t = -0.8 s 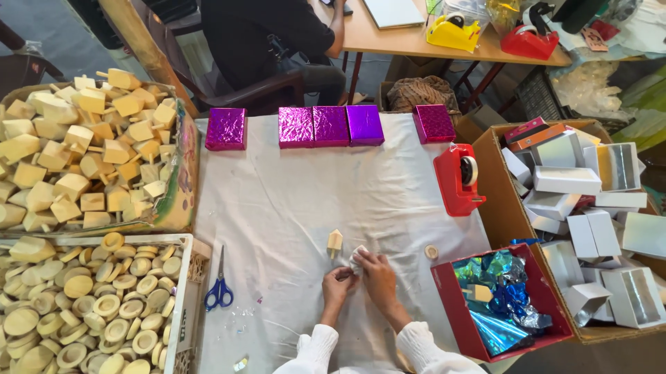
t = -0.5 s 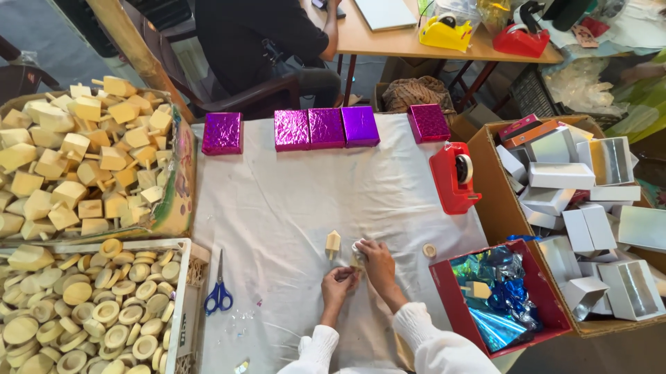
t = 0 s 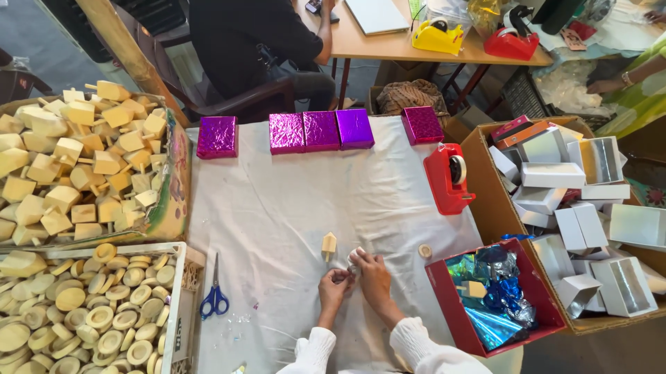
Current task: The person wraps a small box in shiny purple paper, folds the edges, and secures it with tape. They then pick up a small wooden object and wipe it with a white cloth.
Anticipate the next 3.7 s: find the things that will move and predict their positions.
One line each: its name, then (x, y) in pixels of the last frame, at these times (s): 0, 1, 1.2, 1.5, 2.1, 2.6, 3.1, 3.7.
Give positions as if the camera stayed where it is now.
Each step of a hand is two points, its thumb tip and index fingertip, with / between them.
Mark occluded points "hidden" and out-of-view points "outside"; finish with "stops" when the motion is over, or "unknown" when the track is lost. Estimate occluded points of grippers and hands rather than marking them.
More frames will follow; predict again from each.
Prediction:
white cloth: (358, 255) (353, 253) (356, 250) (359, 243) (364, 248) (402, 231) (402, 231) (400, 224)
wooden dreidel: (352, 273) (349, 268) (352, 262) (352, 263) (351, 261) (350, 262) (354, 251) (347, 251)
left hand: (351, 274)/(349, 274) (348, 272)/(341, 264) (347, 271)/(338, 262) (346, 272)/(335, 265) (344, 271)/(335, 265) (343, 272)/(337, 271) (335, 259)/(332, 235) (310, 269)/(304, 256)
right hand: (360, 269)/(352, 254) (357, 254)/(349, 246) (364, 251)/(351, 244) (362, 251)/(355, 242) (368, 247)/(359, 240) (352, 260)/(361, 243) (349, 261)/(351, 240) (372, 240)/(378, 223)

